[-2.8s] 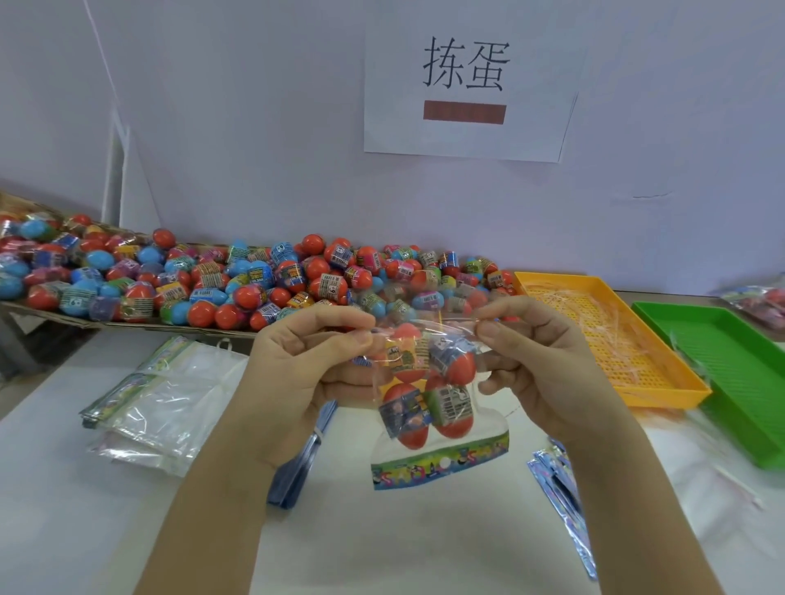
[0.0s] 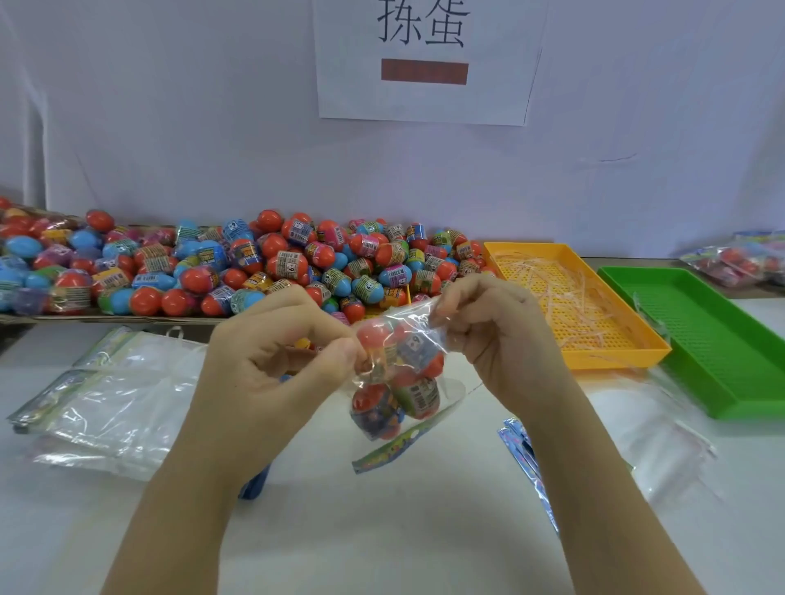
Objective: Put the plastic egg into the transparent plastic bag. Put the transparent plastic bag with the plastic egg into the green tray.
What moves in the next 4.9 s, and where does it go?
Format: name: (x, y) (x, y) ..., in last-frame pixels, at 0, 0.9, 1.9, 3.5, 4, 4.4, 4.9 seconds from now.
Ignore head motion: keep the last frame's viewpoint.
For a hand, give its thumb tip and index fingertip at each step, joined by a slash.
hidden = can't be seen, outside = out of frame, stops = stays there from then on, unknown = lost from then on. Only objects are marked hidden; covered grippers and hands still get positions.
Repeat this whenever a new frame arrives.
clear bag of red eggs: (400, 378) (383, 336) (362, 355) hidden (724, 263) stops
clear bag with colorful header: hidden hidden hidden hidden hidden (569, 413) (566, 367)
left hand: (355, 350)/(363, 363) (301, 278)/(332, 283) (323, 289)/(332, 312) unknown
right hand: (454, 318)/(440, 322) (428, 294)/(430, 248) (422, 280)/(404, 302) unknown

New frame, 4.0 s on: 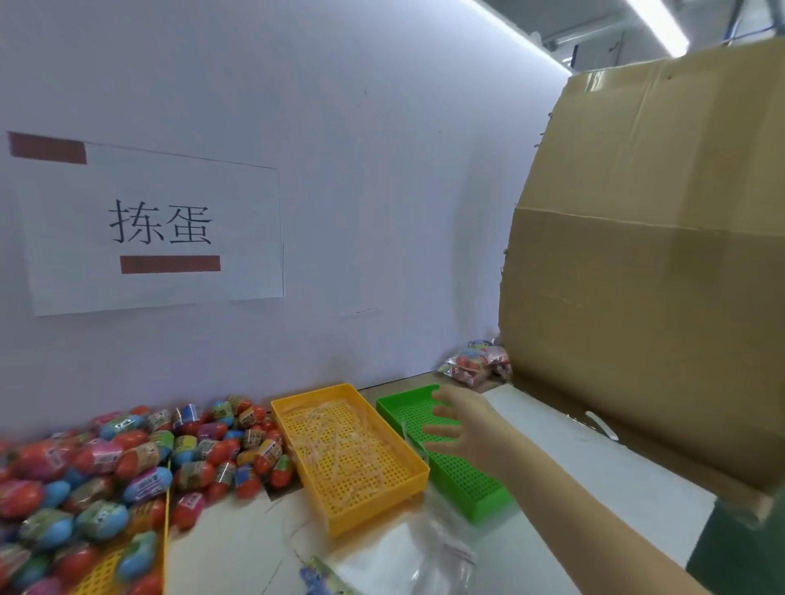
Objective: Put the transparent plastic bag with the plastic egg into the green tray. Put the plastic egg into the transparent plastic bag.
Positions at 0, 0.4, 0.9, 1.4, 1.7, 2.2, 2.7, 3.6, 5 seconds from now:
clear bag with colorful header: hidden (384, 559) (364, 513) (139, 518) (169, 510) (113, 576) outside outside outside
red plastic egg with blue label: hidden hidden hidden hidden hidden hidden outside (85, 565) outside

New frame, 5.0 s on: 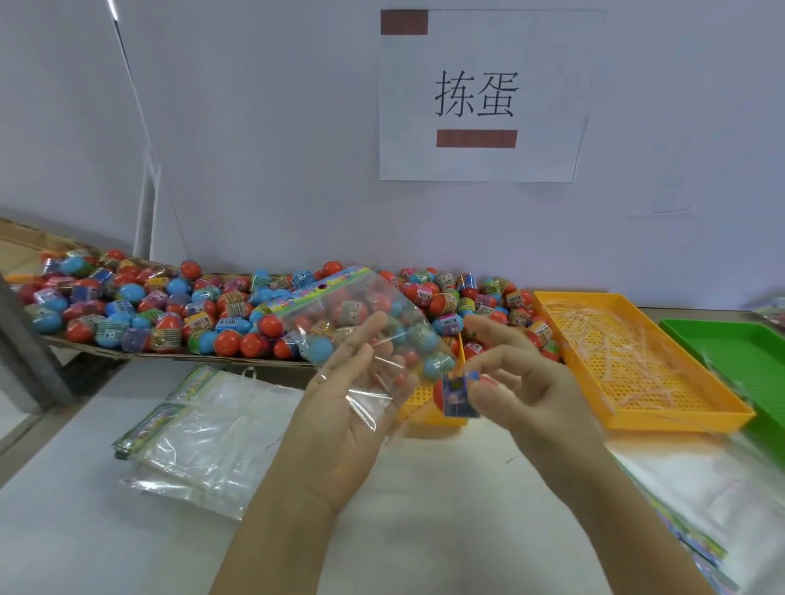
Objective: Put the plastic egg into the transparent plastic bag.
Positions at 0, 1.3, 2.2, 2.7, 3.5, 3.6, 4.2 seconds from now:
clear bag with colorful header: (362, 343) (389, 358) (370, 349) (384, 363) (411, 351) (412, 351) (422, 350)
red plastic egg with blue label: (456, 394) (460, 358) (445, 362) (436, 369) (453, 366) (452, 367) (442, 374)
left hand: (376, 350)/(394, 320) (404, 354)/(426, 355) (410, 354)/(425, 371) (412, 350)/(428, 360) (426, 379)/(413, 355) (414, 375)/(406, 359) (423, 360)/(418, 355)
right hand: (462, 401)/(448, 387) (449, 374)/(458, 339) (440, 380)/(441, 340) (424, 393)/(437, 345) (445, 389)/(455, 338) (441, 391)/(452, 344) (441, 388)/(438, 352)

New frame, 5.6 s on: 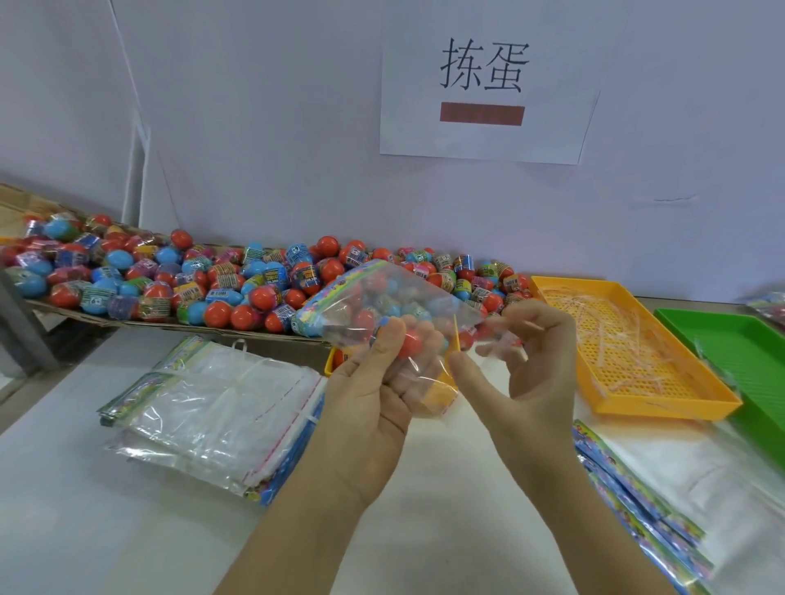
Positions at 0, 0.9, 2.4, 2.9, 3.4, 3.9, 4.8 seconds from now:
clear bag with colorful header: (386, 329) (426, 317) (418, 344) (418, 343) (347, 312) (363, 316) (376, 315)
red plastic egg with blue label: (402, 340) (432, 354) (418, 360) (421, 350) (304, 319) (330, 328) (364, 339)
left hand: (404, 333)/(420, 323) (399, 331)/(423, 320) (413, 336)/(433, 320) (425, 344)/(440, 328) (295, 296)/(307, 283) (320, 300)/(334, 284) (361, 311)/(377, 296)
right hand: (447, 360)/(490, 309) (453, 348)/(444, 339) (428, 382)/(427, 370) (431, 364)/(428, 359) (492, 329)/(483, 317) (412, 317)/(422, 303) (422, 336)/(438, 298)

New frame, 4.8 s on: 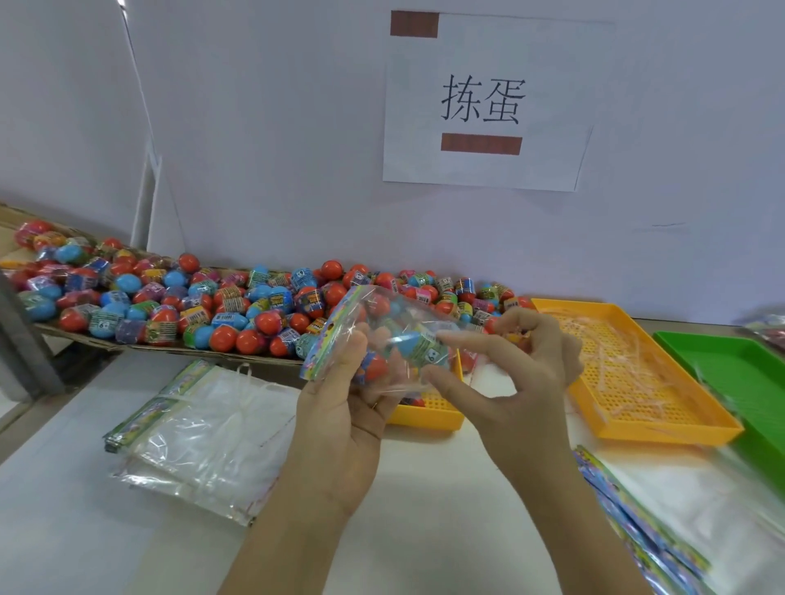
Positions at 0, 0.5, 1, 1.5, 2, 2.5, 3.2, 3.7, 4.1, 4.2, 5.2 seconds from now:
clear bag with colorful header: (380, 343) (376, 365) (400, 366) (385, 364) (392, 373) (356, 352) (359, 351) (378, 349) (375, 348) (372, 349) (352, 344)
red plastic egg with blue label: (368, 367) (349, 371) (371, 369) (377, 396) (391, 405) (331, 370) (340, 373) (349, 360) (347, 361) (341, 360) (320, 360)
blue plastic egg with green label: (421, 348) (399, 367) (418, 359) (403, 370) (399, 354) (330, 340) (336, 335) (362, 336) (366, 333) (361, 332) (340, 330)
blue plastic egg with green label: hidden hidden hidden hidden hidden hidden (475, 339) (419, 370) (398, 372) (391, 369) (369, 367)
left hand: (366, 340)/(381, 325) (385, 357)/(382, 340) (414, 383)/(403, 347) (394, 356)/(392, 333) (409, 367)/(410, 340) (340, 346)/(335, 324) (356, 351)/(344, 320) (385, 360)/(382, 326) (392, 360)/(383, 320) (385, 357)/(377, 320) (364, 359)/(358, 325)
right hand: (425, 364)/(441, 328) (410, 382)/(417, 343) (423, 384)/(430, 342) (408, 391)/(422, 360) (425, 373)/(417, 343) (443, 380)/(438, 340) (461, 367)/(482, 331) (426, 377)/(416, 341) (413, 381)/(410, 364) (414, 375)/(402, 353) (411, 363)/(423, 329)

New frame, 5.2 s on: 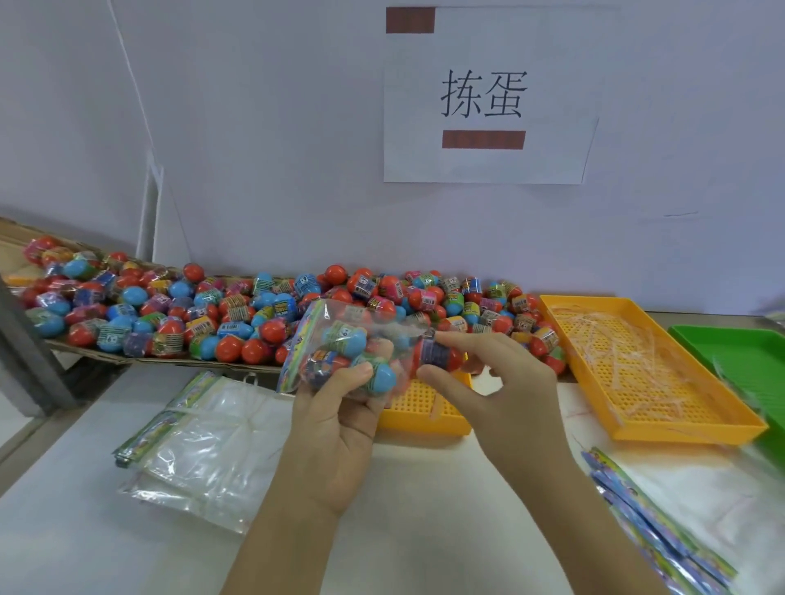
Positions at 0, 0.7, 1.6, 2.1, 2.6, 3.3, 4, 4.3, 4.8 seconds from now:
clear bag with colorful header: (356, 352) (382, 364) (392, 369) (502, 373) (488, 457) (461, 473) (463, 480) (461, 478) (452, 475)
red plastic egg with blue label: (324, 369) (352, 377) (351, 388) (411, 432) (487, 488) (481, 508) (480, 515) (475, 511) (466, 510)
blue plastic egg with green label: (343, 339) (365, 349) (367, 354) (474, 397) (462, 484) (446, 500) (446, 508) (443, 507) (433, 500)
blue plastic egg with green label: (374, 375) (399, 394) (406, 400) (531, 394) (517, 466) (492, 465) (494, 473) (488, 467) (480, 473)
red plastic egg with purple label: (437, 355) (407, 358) (420, 362) (500, 378) (480, 449) (458, 450) (461, 460) (455, 458) (451, 454)
left hand: (368, 368)/(361, 331) (393, 373)/(388, 332) (398, 364)/(397, 338) (416, 342)/(380, 311) (489, 389)/(486, 375) (437, 384)/(446, 371) (447, 392)/(464, 384) (443, 389)/(456, 382) (446, 389)/(456, 379)
right hand: (416, 371)/(427, 334) (424, 376)/(414, 354) (439, 366)/(434, 366) (480, 337)/(464, 335) (465, 410)/(454, 408) (448, 379)/(436, 371) (452, 366)/(441, 373) (438, 380)/(428, 377) (452, 369)/(448, 378)

